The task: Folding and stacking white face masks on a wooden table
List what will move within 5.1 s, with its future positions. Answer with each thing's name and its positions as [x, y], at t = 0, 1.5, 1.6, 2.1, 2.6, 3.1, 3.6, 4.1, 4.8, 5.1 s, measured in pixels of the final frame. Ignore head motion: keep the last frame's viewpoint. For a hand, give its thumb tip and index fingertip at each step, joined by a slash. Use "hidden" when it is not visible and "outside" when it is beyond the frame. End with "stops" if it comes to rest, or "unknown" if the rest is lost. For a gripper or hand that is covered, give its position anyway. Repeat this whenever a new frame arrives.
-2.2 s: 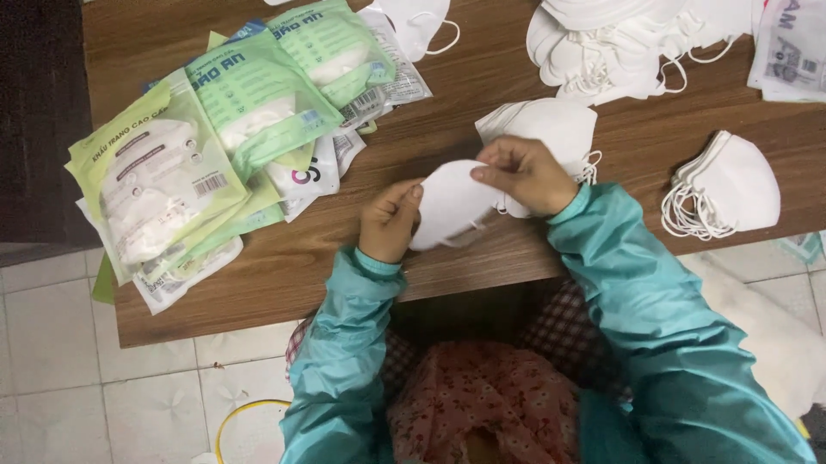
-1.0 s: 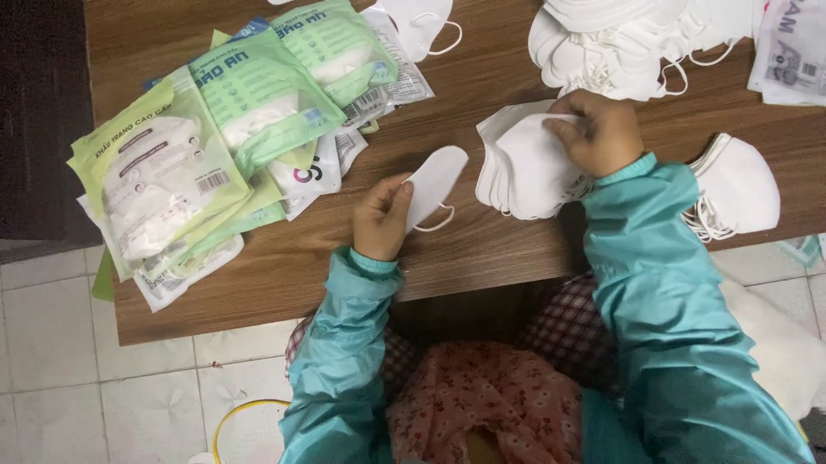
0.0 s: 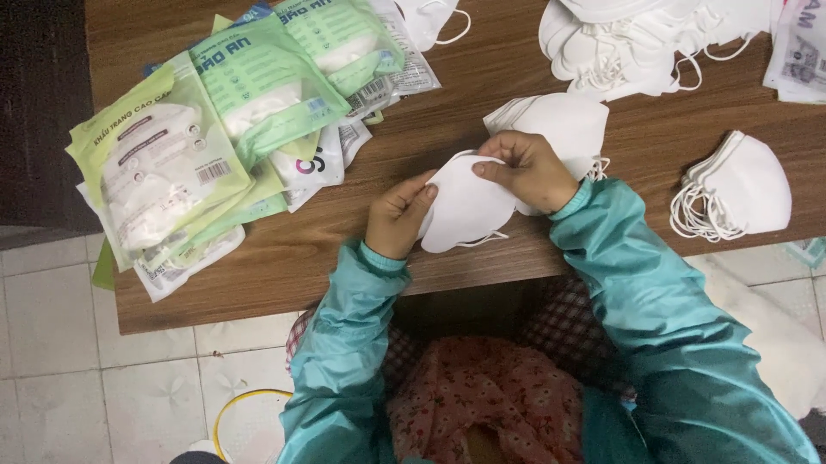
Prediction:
bunch of folded white face masks: [452, 200] [432, 191] [436, 198] [451, 206] [455, 203] [444, 187] [443, 187] [439, 183] [448, 194] [457, 206]
white folded face mask: [565, 131] [485, 200] [470, 198] [461, 207] [458, 203] hidden hidden hidden hidden hidden
white folded face mask: hidden [553, 134] [553, 134] [553, 134] [553, 134] [553, 134] [543, 157] [541, 154] [470, 208] [470, 207]
left hand: [431, 191]/[434, 172] [415, 183]/[422, 168] [417, 186]/[423, 170] [426, 188]/[428, 168] [430, 195]/[427, 155] [418, 187]/[415, 165] [417, 188]/[414, 166] [411, 186]/[407, 166] [423, 186]/[435, 178] [434, 190]/[441, 178]
right hand: [480, 170]/[482, 160] [496, 166]/[499, 162] [487, 167]/[489, 161] [469, 176]/[470, 172] [464, 191]/[464, 179] [538, 156]/[547, 82] [547, 142]/[572, 104] [568, 113]/[574, 104] [469, 176]/[473, 167] [468, 179]/[473, 169]

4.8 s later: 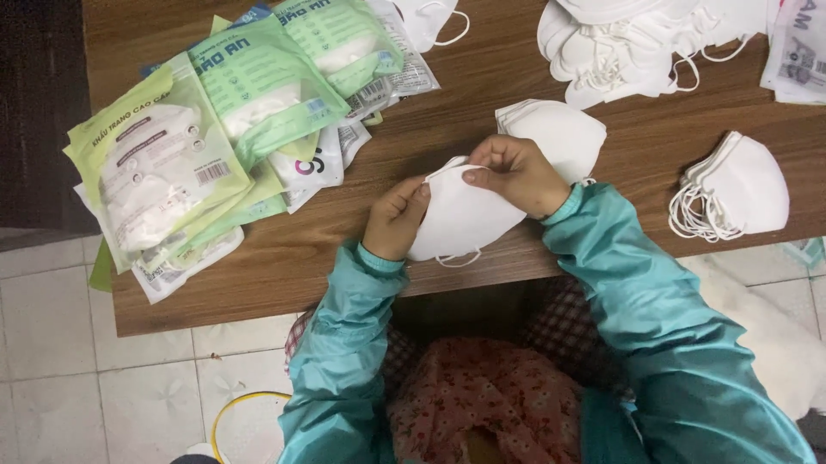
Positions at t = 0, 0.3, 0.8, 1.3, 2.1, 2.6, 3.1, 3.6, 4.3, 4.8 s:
bunch of folded white face masks: [447, 196] [455, 208] [446, 196] [443, 193] [456, 210] [460, 211] [452, 199] stops
white folded face mask: [560, 134] [560, 134] [560, 134] [535, 164] [462, 217] [462, 213] hidden hidden hidden hidden
white folded face mask: hidden hidden hidden hidden [554, 142] [554, 142] [554, 142] [554, 142] [535, 170] [538, 171]
left hand: [422, 188]/[433, 180] [432, 193]/[439, 180] [417, 184]/[422, 172] [415, 183]/[420, 169] [433, 192]/[442, 181] [443, 200]/[443, 182] [424, 186]/[428, 174] stops
right hand: [467, 178]/[472, 169] [467, 181]/[471, 172] [535, 158]/[557, 104] [546, 139]/[557, 120] [468, 206]/[474, 192] [463, 206]/[466, 187] [487, 165]/[492, 139] [527, 153]/[550, 106] [532, 153]/[560, 118] [545, 142]/[559, 118]

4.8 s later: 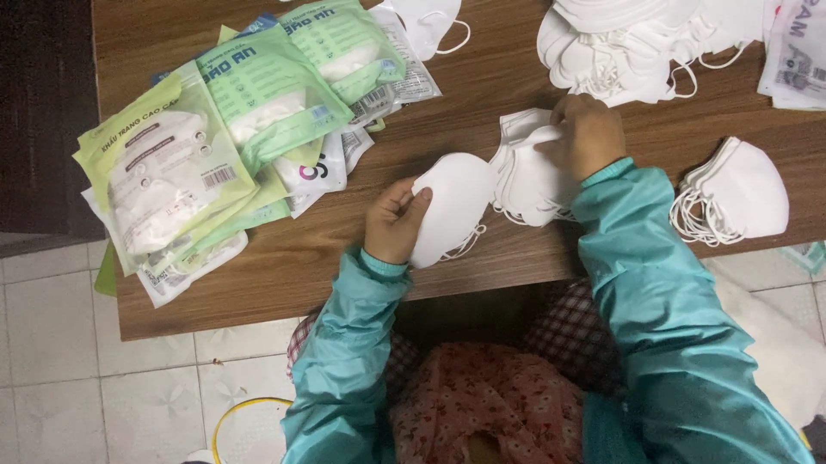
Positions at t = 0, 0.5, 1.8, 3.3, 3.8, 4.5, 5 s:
bunch of folded white face masks: [453, 204] [453, 204] [454, 214] [457, 209] [457, 204] [458, 204] [435, 189]
white folded face mask: [537, 170] [539, 155] [472, 215] hidden hidden hidden hidden
white folded face mask: hidden hidden [557, 157] [557, 157] [557, 157] [556, 167] [561, 201]
left hand: [428, 191]/[431, 180] [427, 191]/[430, 181] [440, 200]/[440, 185] [440, 208]/[447, 186] [441, 201]/[446, 186] [441, 199]/[447, 187] [424, 187]/[427, 176]
right hand: [546, 148]/[559, 124] [554, 122]/[555, 111] [477, 180]/[473, 177] [527, 155]/[555, 106] [547, 138]/[559, 107] [548, 145]/[557, 103] [534, 179]/[534, 159]

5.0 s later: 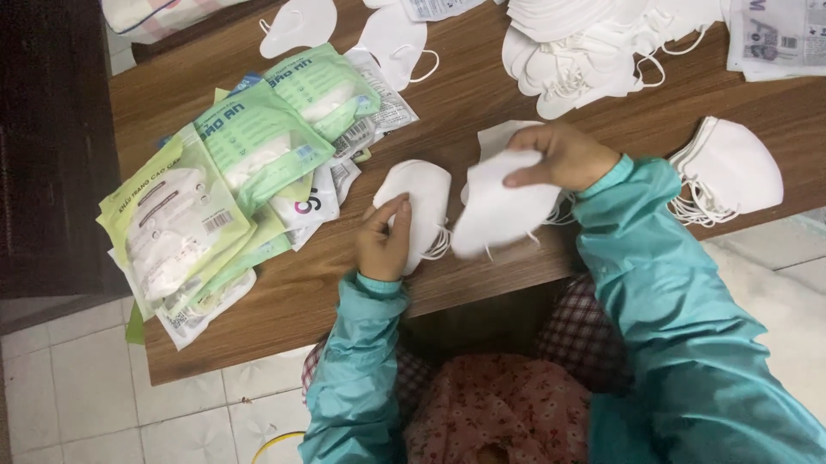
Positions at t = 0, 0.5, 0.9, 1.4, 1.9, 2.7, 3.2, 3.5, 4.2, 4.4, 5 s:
bunch of folded white face masks: [417, 206] [441, 220] [440, 214] [440, 214] [432, 211] [411, 203] [427, 210] [441, 222] [424, 206] [424, 208] [413, 204]
white folded face mask: [506, 202] [462, 224] hidden hidden hidden hidden hidden hidden hidden hidden hidden
white folded face mask: [503, 138] [503, 138] [503, 138] [503, 138] [507, 171] [470, 208] [447, 227] [443, 232] hidden hidden hidden
white folded face mask: hidden hidden hidden hidden hidden [520, 139] [520, 139] [520, 139] [520, 139] [520, 139] [491, 208]
left hand: [405, 205]/[408, 195] [429, 220]/[431, 219] [417, 213]/[419, 215] [419, 214]/[422, 216] [410, 210]/[413, 210] [402, 206]/[402, 204] [414, 213]/[420, 215] [424, 220]/[428, 219] [404, 210]/[404, 207] [408, 211]/[404, 208] [399, 209]/[399, 205]
right hand: [508, 185]/[508, 166] [464, 221]/[458, 198] [503, 172]/[517, 122] [506, 171]/[518, 121] [522, 128]/[522, 120] [477, 168]/[478, 162] [460, 185]/[460, 179] [451, 198]/[451, 189] [506, 166]/[520, 116] [515, 172]/[525, 106] [505, 167]/[499, 159]

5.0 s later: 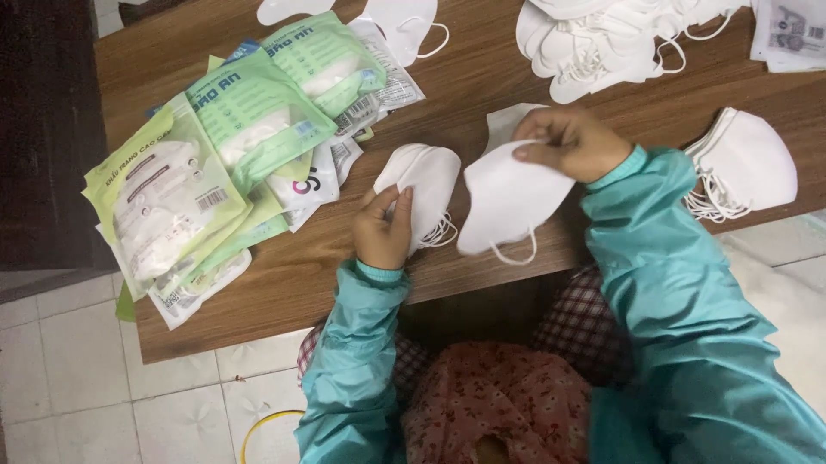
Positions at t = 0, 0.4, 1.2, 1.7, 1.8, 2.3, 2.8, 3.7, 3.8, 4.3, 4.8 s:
bunch of folded white face masks: [422, 188] [430, 192] [447, 200] [446, 201] [446, 200] [428, 190] [431, 193] [439, 197] [439, 197] [439, 196] [427, 188]
white folded face mask: [512, 196] [470, 209] hidden hidden hidden hidden hidden hidden hidden hidden hidden
white folded face mask: [507, 124] [507, 124] [507, 124] [507, 124] [507, 124] [518, 180] [466, 210] hidden hidden hidden hidden
white folded face mask: hidden hidden hidden hidden hidden [529, 125] [529, 125] [529, 125] [529, 125] [522, 165] hidden
left hand: [407, 193]/[407, 189] [428, 204]/[430, 200] [423, 200]/[425, 195] [425, 202]/[423, 198] [425, 202]/[422, 196] [410, 193]/[410, 187] [427, 202]/[428, 199] [417, 197]/[417, 191] [416, 196]/[418, 190] [417, 195]/[418, 190] [405, 191]/[402, 183]
right hand: [521, 154]/[515, 145] [479, 173]/[476, 164] [517, 138]/[534, 104] [531, 152]/[543, 92] [531, 149]/[533, 96] [528, 143]/[525, 130] [475, 173]/[473, 166] [526, 145]/[543, 101] [528, 145]/[541, 101] [534, 140]/[542, 124] [525, 159]/[518, 154]

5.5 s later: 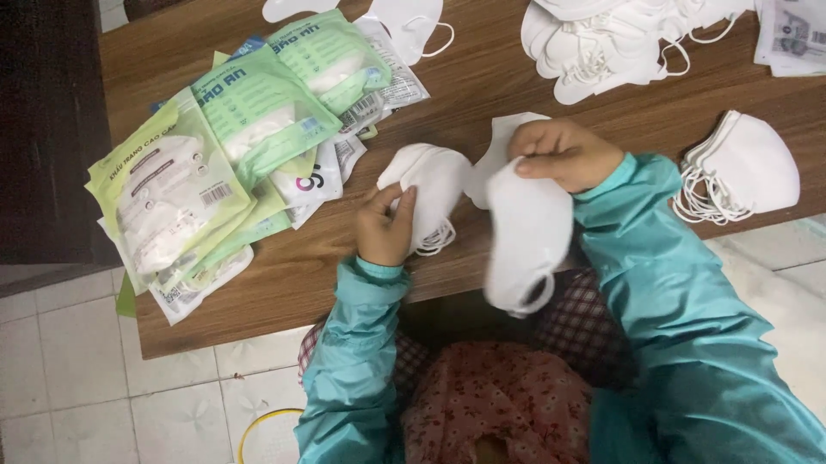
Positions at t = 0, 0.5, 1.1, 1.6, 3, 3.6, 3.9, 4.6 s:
bunch of folded white face masks: [426, 188] [430, 194] [430, 189] [434, 191] [445, 190] [422, 192] [414, 185] [424, 195]
white folded face mask: [527, 235] [460, 214] hidden hidden hidden hidden hidden hidden
white folded face mask: [503, 144] [503, 144] [503, 144] [503, 144] [539, 142] [488, 237] [445, 218] [424, 207]
left hand: [408, 191]/[407, 185] [429, 204]/[431, 198] [410, 190]/[408, 183] [412, 192]/[413, 186] [412, 182]/[415, 187] [392, 183]/[404, 178] [403, 191]/[416, 186] [402, 184]/[407, 165]
right hand: [519, 173]/[520, 163] [471, 175]/[471, 169] [517, 141]/[522, 122] [520, 147]/[540, 110] [555, 88]/[552, 75] [499, 177]/[506, 165] [465, 182]/[470, 171] [443, 183]/[446, 155]

